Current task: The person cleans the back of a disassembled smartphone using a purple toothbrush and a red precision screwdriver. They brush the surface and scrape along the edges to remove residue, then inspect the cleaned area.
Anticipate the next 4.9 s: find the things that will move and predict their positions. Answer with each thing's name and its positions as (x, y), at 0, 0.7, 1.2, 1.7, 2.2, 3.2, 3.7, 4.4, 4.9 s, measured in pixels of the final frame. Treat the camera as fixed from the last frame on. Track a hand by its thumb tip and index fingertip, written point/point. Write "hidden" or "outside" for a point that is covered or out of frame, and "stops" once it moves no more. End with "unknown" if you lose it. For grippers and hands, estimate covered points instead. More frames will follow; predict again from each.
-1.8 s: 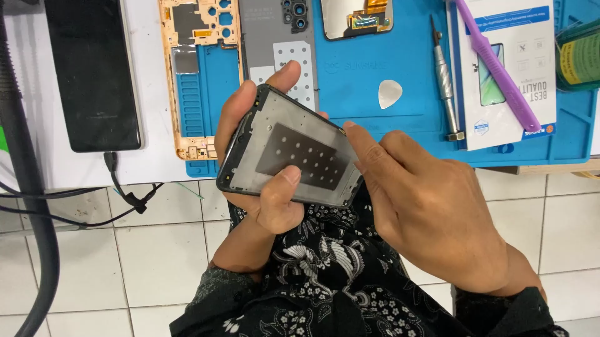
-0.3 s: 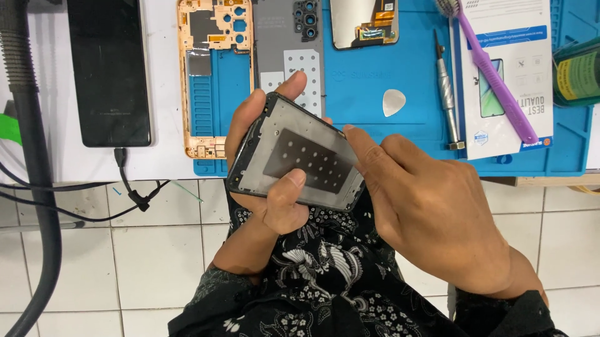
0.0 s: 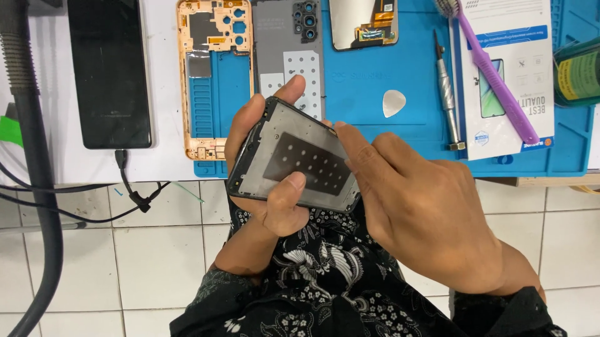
black-edged smartphone chassis: (298, 158) (293, 161) (288, 163) (286, 165) (292, 162) (289, 163) (284, 162) (294, 152) (296, 147)
left hand: (294, 172)/(255, 103) (290, 176)/(257, 105) (286, 177)/(256, 104) (286, 177)/(254, 108) (287, 177)/(255, 100) (285, 178)/(252, 104) (284, 175)/(256, 106) (275, 153)/(236, 48) (279, 151)/(231, 68)
right hand: (364, 167)/(339, 126) (348, 163)/(325, 121) (353, 159)/(323, 119) (346, 160)/(323, 121) (371, 166)/(350, 136) (378, 170)/(357, 143) (321, 132)/(295, 98) (400, 114)/(420, 141) (374, 107)/(375, 84)

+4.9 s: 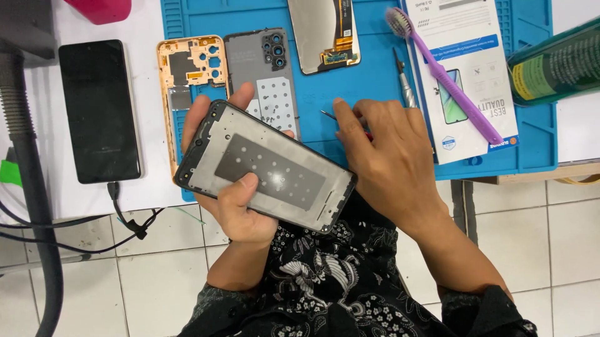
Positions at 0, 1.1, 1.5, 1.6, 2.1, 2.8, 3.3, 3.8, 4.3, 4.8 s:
purple toothbrush: (442, 77) (325, 136) (367, 153) (312, 164) (358, 164) (401, 173) (406, 186) (415, 186) (412, 191) (305, 148)
left hand: (249, 174)/(203, 103) (251, 174)/(216, 105) (251, 178)/(211, 116) (252, 180)/(212, 113) (250, 177)/(211, 116) (255, 181)/(211, 123) stops
right hand: (342, 124)/(339, 103) (378, 153)/(343, 134) (413, 167)/(394, 155) (372, 180)/(332, 163) (400, 176)/(370, 162) (461, 194)/(424, 167) (466, 208)/(420, 178) (469, 202)/(436, 179) (465, 220)/(428, 182) (384, 162)/(325, 148)

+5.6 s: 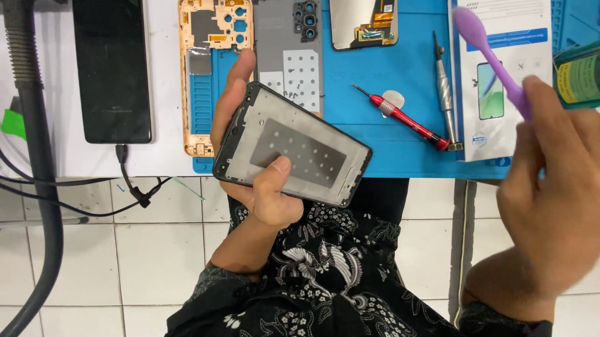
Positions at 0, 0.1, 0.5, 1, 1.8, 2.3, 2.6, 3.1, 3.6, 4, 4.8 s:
black-edged smartphone chassis: (292, 147) (293, 147) (292, 146) (284, 141) (278, 148) (279, 147) (280, 150) (281, 149) (284, 150) (284, 162) (281, 165)
purple toothbrush: (502, 73) (485, 62) (462, 94) stops
red precision screwdriver: (401, 116) (401, 116) (378, 102) (339, 146) (314, 140) (311, 140) (310, 141) (313, 142) (355, 139) hidden hidden
left hand: (276, 157)/(237, 91) (276, 159)/(238, 90) (274, 156)/(236, 87) (280, 157)/(240, 88) (276, 162)/(235, 93) (275, 162)/(235, 95) (276, 164)/(234, 99) (277, 163)/(236, 98) (278, 162)/(234, 95) (264, 163)/(234, 85) (267, 169)/(245, 88)
right hand: (523, 131)/(530, 87) (510, 98)/(511, 71) (379, 106)/(386, 99) (344, 163)/(341, 126) (329, 159)/(321, 124) (329, 163)/(321, 124) (325, 162)/(320, 125) (324, 162)/(320, 123) (360, 150)/(357, 117) (418, 125)/(419, 132) (340, 153)/(345, 171)

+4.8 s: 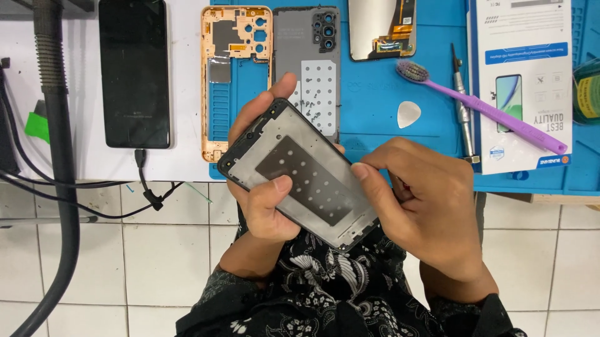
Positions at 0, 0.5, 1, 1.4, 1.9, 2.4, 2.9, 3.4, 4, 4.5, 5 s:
black-edged smartphone chassis: (301, 174) (320, 181) (330, 194) (327, 192) (340, 183) (342, 179) (344, 181) (345, 183) (337, 192) (335, 196) (332, 198)
red precision screwdriver: hidden hidden hidden (434, 151) (398, 148) (389, 162) (392, 163) (392, 160) (387, 160) (416, 150) (380, 156)
left hand: (287, 179)/(268, 98) (305, 178)/(314, 96) (326, 188)/(356, 107) (323, 184)/(353, 100) (339, 175)/(357, 98) (343, 176)/(356, 99) (344, 178)/(358, 109) (345, 184)/(357, 115) (340, 189)/(362, 116) (334, 191)/(354, 105) (327, 196)/(361, 109)
right hand: (358, 163)/(362, 181) (358, 154)/(361, 161) (372, 129)/(392, 174) (404, 148)/(399, 104) (392, 156)/(386, 112) (378, 159)/(378, 123) (380, 161)/(377, 124) (384, 162)/(376, 131) (387, 157)/(379, 125) (374, 136)/(378, 115) (401, 116)/(380, 136)

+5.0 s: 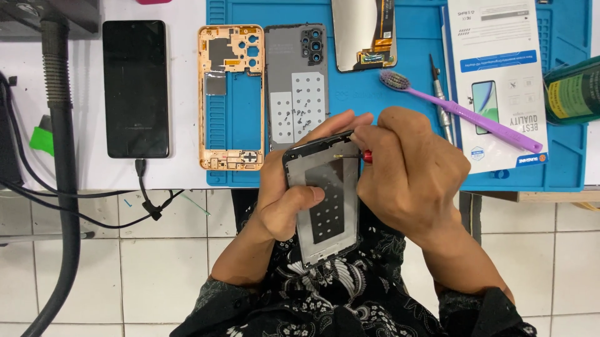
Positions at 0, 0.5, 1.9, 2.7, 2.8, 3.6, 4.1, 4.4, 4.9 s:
black-edged smartphone chassis: (324, 197) (325, 195) (326, 180) (325, 174) (323, 174) (320, 176) (299, 160) (308, 151) (318, 147)
red precision screwdriver: (367, 156) (410, 152) hidden hidden hidden hidden hidden (390, 176) hidden
left hand: (319, 195)/(348, 114) (322, 190)/(350, 110) (329, 181)/(334, 111) (329, 178)/(332, 107) (327, 177)/(331, 107) (312, 168)/(313, 97) (283, 162)/(239, 99) (303, 152)/(250, 96) (310, 150)/(258, 96)
right hand: (384, 120)/(367, 138) (395, 130)/(393, 141) (353, 157)/(349, 126) (352, 148)/(345, 129) (351, 146)/(345, 133) (395, 159)/(388, 141) (405, 157)/(403, 129) (396, 195)/(385, 155) (398, 184)/(385, 148)

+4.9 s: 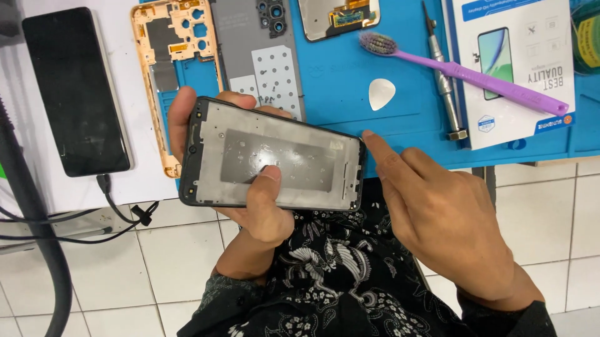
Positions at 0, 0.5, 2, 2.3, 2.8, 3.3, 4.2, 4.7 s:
black-edged smartphone chassis: (274, 156) (273, 156) (261, 162) (261, 160) (263, 162) stops
right hand: (386, 176)/(367, 134) (384, 172)/(368, 136) (345, 166)/(342, 135) (346, 167)/(342, 135) (338, 165)/(341, 135) (345, 168)/(342, 136) (340, 168)/(341, 136) (339, 167)/(343, 135)

